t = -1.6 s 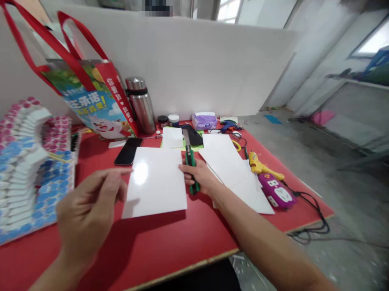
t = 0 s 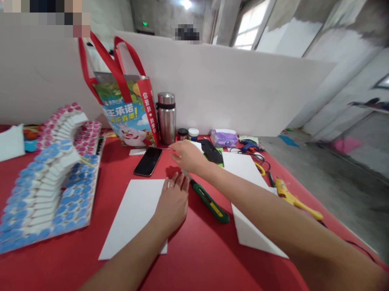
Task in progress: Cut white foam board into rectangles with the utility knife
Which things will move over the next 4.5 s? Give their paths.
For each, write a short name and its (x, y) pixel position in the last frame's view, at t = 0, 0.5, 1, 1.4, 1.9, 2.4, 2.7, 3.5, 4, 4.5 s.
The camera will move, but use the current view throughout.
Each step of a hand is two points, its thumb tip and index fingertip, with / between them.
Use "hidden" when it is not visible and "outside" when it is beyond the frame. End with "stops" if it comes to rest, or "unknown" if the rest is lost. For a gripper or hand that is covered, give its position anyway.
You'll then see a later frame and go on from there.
small white foam board strip: (137, 152) (131, 149) (124, 146) (170, 153) (239, 163) (216, 165) (194, 181) (196, 180) (191, 186) (189, 183)
medium white foam board rectangle: (240, 170) (240, 170) (240, 170) (240, 182) (234, 176) (183, 169) (180, 164) stops
right hand: (171, 153)/(169, 151) (131, 152)/(131, 152) (129, 144)/(128, 142) (241, 181)/(247, 184) (233, 167)/(242, 168) (216, 167)/(219, 179) (195, 183)/(195, 179) (200, 182)/(199, 177) (197, 188)/(191, 178) (193, 183)/(199, 173)

